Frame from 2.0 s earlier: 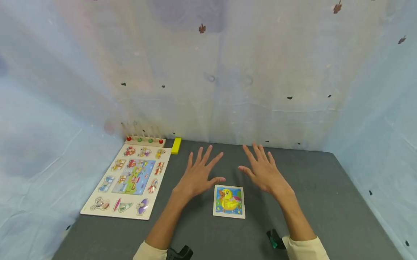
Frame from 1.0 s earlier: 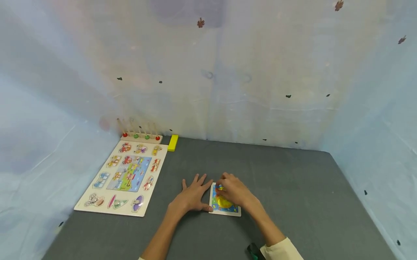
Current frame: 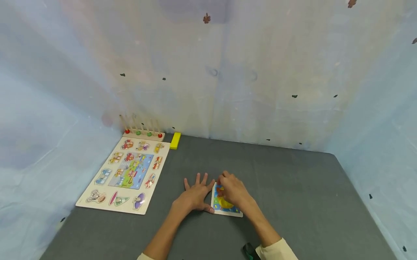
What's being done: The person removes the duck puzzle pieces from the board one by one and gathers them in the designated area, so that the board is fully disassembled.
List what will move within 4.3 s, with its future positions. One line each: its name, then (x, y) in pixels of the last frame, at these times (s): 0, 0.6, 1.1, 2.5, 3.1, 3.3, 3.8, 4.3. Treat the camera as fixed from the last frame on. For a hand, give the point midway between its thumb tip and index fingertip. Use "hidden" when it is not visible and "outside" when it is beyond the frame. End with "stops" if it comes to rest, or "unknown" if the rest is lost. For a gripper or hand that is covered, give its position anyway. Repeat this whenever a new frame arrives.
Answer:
blue puzzle piece with orange beak: (219, 189) (219, 189) (227, 180) (253, 186) stops
right hand: (216, 191) (215, 190) (224, 179) (251, 183) (232, 188) (226, 193) stops

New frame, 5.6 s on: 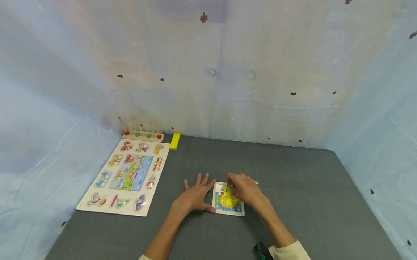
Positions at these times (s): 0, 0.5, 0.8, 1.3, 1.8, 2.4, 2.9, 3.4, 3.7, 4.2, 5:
duck head puzzle piece: (227, 188) (234, 180) (253, 174) (266, 185) stops
right hand: (228, 190) (236, 180) (255, 173) (268, 183) (263, 185) (260, 183) (234, 192) stops

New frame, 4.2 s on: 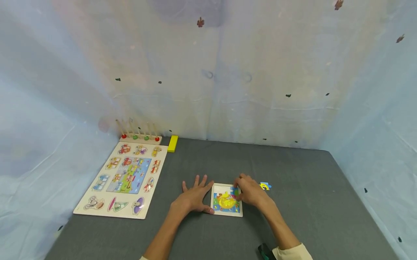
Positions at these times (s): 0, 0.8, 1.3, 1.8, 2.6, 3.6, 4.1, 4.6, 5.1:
blue and green corner puzzle piece: (235, 191) (235, 191) (235, 190) (238, 182) (279, 186) stops
right hand: (233, 194) (233, 194) (234, 194) (238, 183) (280, 184) (277, 187) (268, 180) (225, 193) (218, 203)

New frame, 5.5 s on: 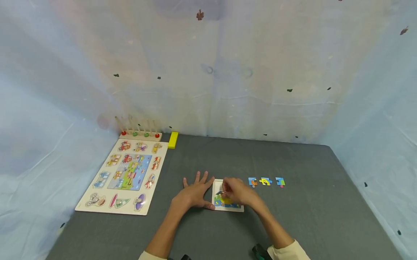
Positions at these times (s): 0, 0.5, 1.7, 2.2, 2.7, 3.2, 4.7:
duck chest edge puzzle piece: (221, 194) (254, 192) stops
yellow duck body puzzle piece: (227, 195) (227, 195) (227, 195) (227, 195) (227, 192) (228, 192) (268, 193)
right hand: (223, 194) (253, 192) (248, 186) (225, 196) (226, 195) (226, 192) (267, 191)

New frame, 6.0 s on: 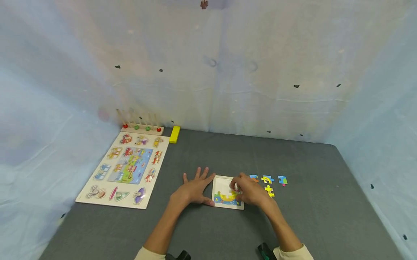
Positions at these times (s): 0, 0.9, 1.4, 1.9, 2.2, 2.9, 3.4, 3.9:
duck tail edge puzzle piece: (235, 192) (236, 192) (246, 187) (282, 189) (284, 193) (284, 193) (284, 192) hidden
right hand: (231, 196) (233, 193) (244, 182) (279, 185) (282, 189) (283, 192) (284, 191) (259, 186)

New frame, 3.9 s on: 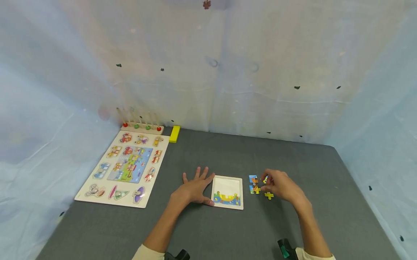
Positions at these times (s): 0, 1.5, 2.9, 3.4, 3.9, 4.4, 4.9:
blue corner puzzle piece with lily pad: (218, 199) (218, 199) (246, 193) (257, 203) (256, 204) (256, 204) hidden
right hand: (259, 186) (218, 197) (244, 190) (254, 196) (255, 206) (250, 199) (227, 201)

